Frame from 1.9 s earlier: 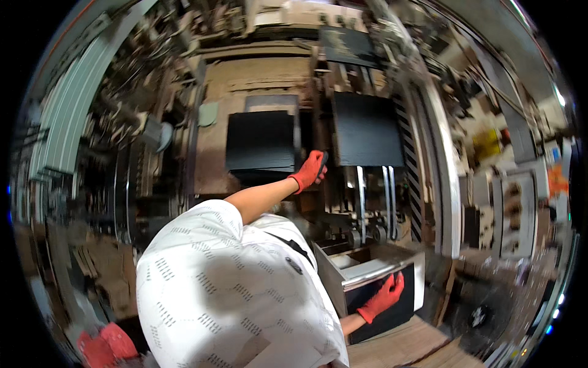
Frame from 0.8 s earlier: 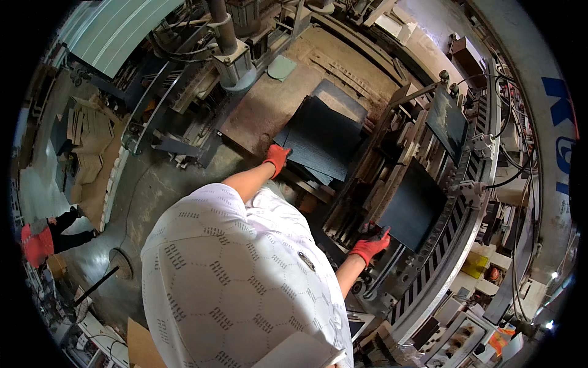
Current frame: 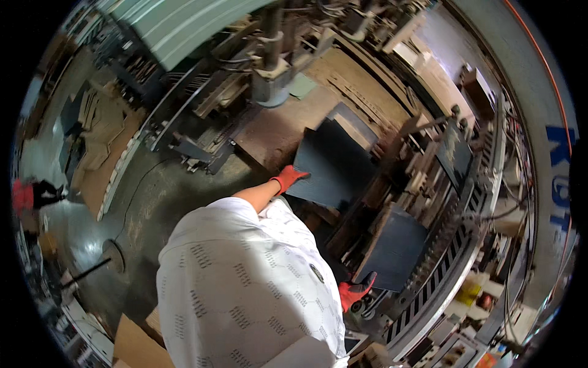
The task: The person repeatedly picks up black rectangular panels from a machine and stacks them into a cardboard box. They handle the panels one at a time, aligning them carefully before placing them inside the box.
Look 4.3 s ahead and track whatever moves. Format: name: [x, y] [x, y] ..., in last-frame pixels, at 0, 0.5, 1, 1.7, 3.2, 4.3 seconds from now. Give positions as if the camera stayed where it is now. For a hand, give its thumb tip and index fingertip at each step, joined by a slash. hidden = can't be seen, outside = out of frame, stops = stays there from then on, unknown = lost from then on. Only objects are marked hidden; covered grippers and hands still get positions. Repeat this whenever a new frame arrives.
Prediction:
black square panel: [395, 248] [370, 291] [343, 338] [306, 362] outside [334, 362]
black square panel: [326, 170] [384, 197] [417, 235] [418, 236] [416, 224] [419, 234]
left hand: [307, 174]/[305, 170] [348, 184]/[349, 180] [395, 222]/[393, 215] [405, 212]/[403, 205] [405, 202]/[394, 198] [394, 210]/[391, 205]
right hand: [362, 275]/[374, 272] [330, 322]/[327, 316] [285, 350]/[289, 345] [259, 363]/[266, 365] [321, 353]/[321, 360] [316, 349]/[316, 355]

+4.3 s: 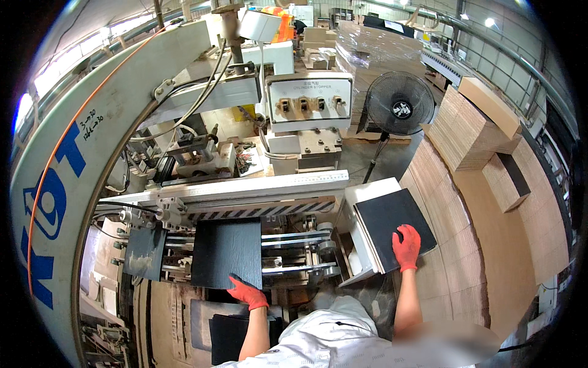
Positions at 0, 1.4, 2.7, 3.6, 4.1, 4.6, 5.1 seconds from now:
black square panel: [227, 253] [245, 234] stops
stack of black panels: hidden [396, 228] [394, 229] [404, 235] [407, 200] [404, 189] [412, 205]
left hand: [230, 278]/[229, 279] [363, 213]/[365, 214] [375, 197]/[372, 202] [373, 224]/[371, 229] [384, 242]/[382, 255] [378, 169]/[380, 163] [378, 177]/[383, 170]
right hand: [394, 234]/[400, 229] [395, 238]/[399, 237] [404, 260]/[415, 261] [424, 255]/[416, 254] [419, 204]/[435, 186] [416, 206]/[436, 186] [431, 234]/[455, 212]

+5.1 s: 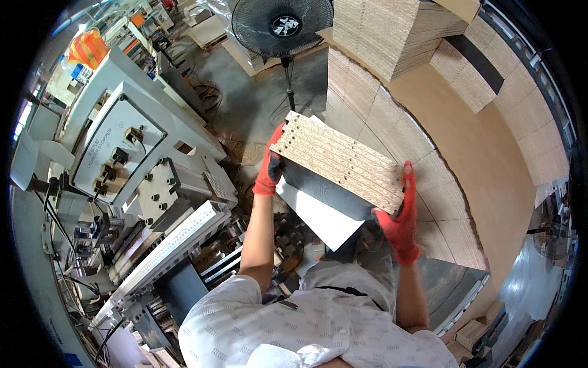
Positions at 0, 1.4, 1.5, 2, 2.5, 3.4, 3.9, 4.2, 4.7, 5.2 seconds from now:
stack of black panels: [337, 172] [332, 171] [330, 171] [332, 171] [335, 175] [505, 100] [477, 64] [478, 51] stops
left hand: [273, 152]/[283, 127] [265, 164]/[275, 154] [266, 164]/[276, 155] [276, 173]/[276, 161] [279, 170]/[290, 163] [484, 69]/[478, 72] [455, 46]/[444, 35] [465, 44]/[450, 35] [464, 47]/[450, 36] [453, 37]/[443, 28]
right hand: [378, 208]/[408, 167] [361, 216]/[380, 175] [360, 217]/[380, 174] [358, 213]/[376, 178] [376, 200]/[391, 171] [529, 112]/[516, 100] [518, 88]/[500, 77] [510, 74]/[496, 66] [509, 72]/[497, 61] [515, 75]/[501, 64]

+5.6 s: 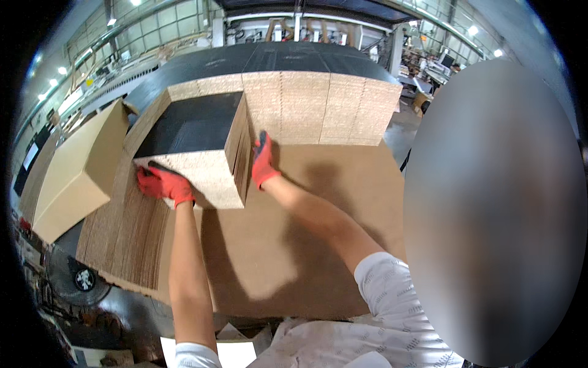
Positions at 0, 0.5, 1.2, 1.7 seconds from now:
stack of black panels: [191, 133] [192, 136] [203, 136] [203, 136]
left hand: [153, 164]/[145, 166] [153, 167]/[145, 168] [154, 177]/[143, 170] [134, 159]/[129, 160]
right hand: [270, 133]/[263, 130] [246, 138]/[246, 134] [320, 282]/[313, 265] [347, 287]/[352, 271]

